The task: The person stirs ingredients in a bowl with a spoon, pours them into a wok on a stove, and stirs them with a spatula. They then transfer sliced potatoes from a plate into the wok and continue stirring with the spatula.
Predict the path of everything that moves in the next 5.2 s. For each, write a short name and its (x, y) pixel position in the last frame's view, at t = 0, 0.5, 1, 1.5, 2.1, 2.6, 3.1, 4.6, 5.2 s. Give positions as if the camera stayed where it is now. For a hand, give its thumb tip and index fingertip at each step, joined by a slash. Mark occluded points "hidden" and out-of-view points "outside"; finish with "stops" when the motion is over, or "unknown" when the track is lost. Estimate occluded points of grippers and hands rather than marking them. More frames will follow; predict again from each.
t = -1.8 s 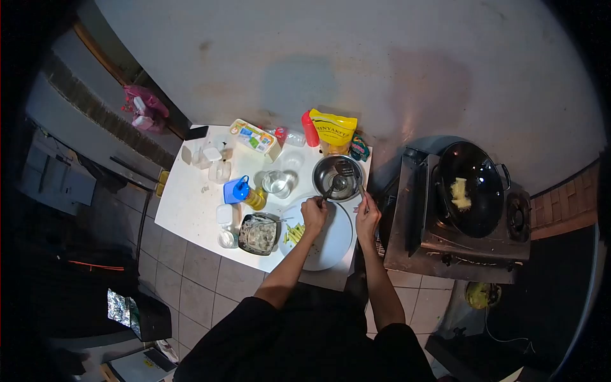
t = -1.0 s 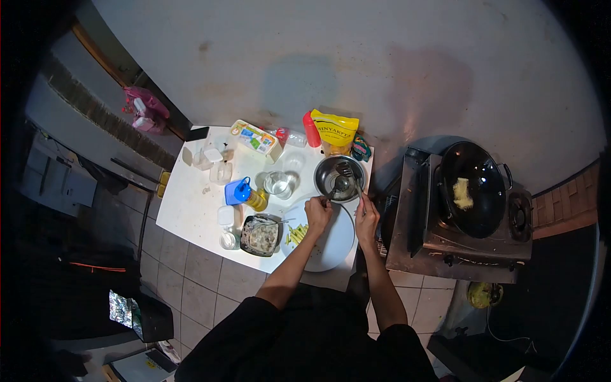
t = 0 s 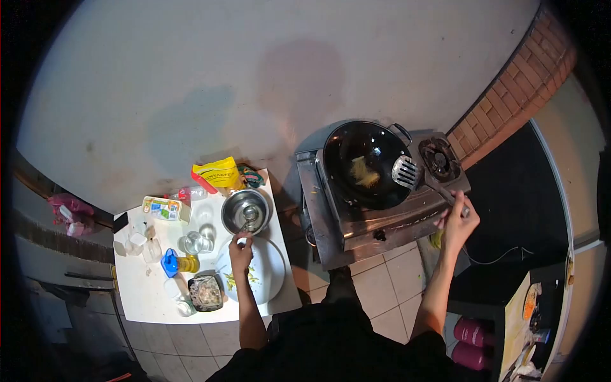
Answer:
slotted metal spatula: (428, 182) (416, 170) (413, 164) (409, 165) (393, 162) (398, 158) (400, 160) (407, 168) (394, 174)
left hand: (251, 233)/(248, 233) (328, 193)/(323, 189) (334, 188)/(323, 187) (333, 189)/(323, 189) (333, 190)/(323, 189) (332, 190)/(322, 188) (330, 192)/(320, 189) (333, 190)/(322, 189) (335, 191)/(325, 191)
right hand: (461, 189)/(449, 191) (424, 151)/(424, 157) (413, 141)/(417, 146) (411, 141)/(415, 147) (397, 139)/(400, 147) (401, 136)/(403, 144) (413, 136)/(411, 142) (426, 154)/(422, 156) (407, 161)/(405, 164)

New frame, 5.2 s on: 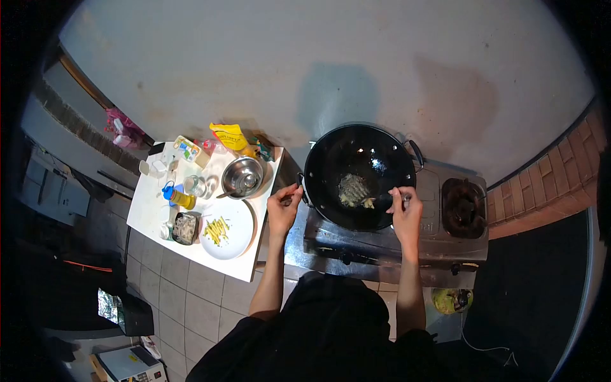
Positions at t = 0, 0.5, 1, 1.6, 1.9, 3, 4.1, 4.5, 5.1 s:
slotted metal spatula: (374, 196) (376, 190) (388, 193) (395, 197) (394, 194) (397, 201) (387, 204) (388, 206) (400, 205)
right hand: (396, 187)/(395, 189) (391, 180)/(394, 182) (398, 190)/(400, 189) (407, 197)/(407, 196) (402, 194)/(406, 194) (410, 198)/(413, 198) (427, 194)/(421, 201) (428, 197)/(422, 202) (438, 205)/(433, 209)

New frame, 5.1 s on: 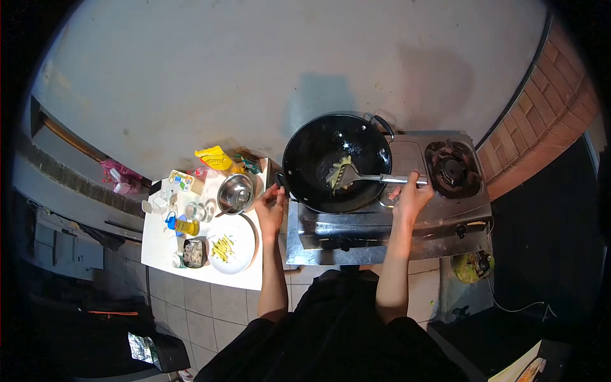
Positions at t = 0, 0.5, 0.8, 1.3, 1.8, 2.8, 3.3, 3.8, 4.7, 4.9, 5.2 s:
slotted metal spatula: (376, 178) (377, 175) (376, 170) (373, 169) (369, 169) (365, 166) (362, 169) (370, 164) (378, 164) (375, 164) (367, 162)
right hand: (414, 168)/(411, 173) (413, 166)/(408, 168) (410, 165)/(402, 163) (404, 163)/(399, 161) (396, 159)/(387, 160) (379, 162)/(377, 157) (368, 168)/(366, 164) (383, 163)/(380, 158) (391, 161)/(387, 157) (388, 162)/(385, 158) (383, 158)/(379, 154)

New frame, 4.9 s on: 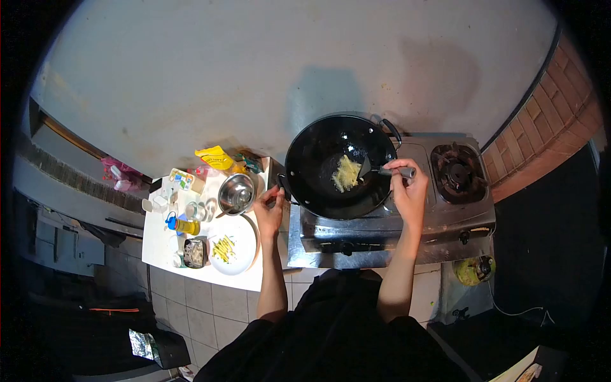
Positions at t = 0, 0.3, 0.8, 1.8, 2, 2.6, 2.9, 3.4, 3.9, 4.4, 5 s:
slotted metal spatula: (381, 171) (373, 168) (374, 164) (370, 165) (366, 159) (362, 164) stops
right hand: (394, 170)/(391, 166) (389, 164)/(386, 161) (397, 159)/(391, 157) (377, 156)/(382, 155) (385, 155)/(389, 157) (380, 156)/(383, 157) (379, 156)/(382, 159) (383, 156)/(385, 158) stops

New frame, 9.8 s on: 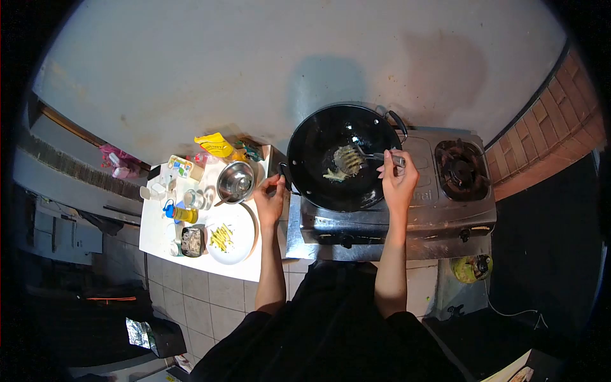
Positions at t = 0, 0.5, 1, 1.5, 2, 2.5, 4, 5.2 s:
slotted metal spatula: (366, 158) (364, 158) (373, 154) (372, 157) (363, 144) (350, 140) (348, 178) (372, 192)
right hand: (386, 152)/(388, 153) (384, 149)/(386, 151) (392, 148)/(393, 152) (391, 148)/(394, 153) (372, 119)/(375, 121) (364, 128)/(367, 129) (368, 177)/(366, 187) (398, 193)/(394, 197)

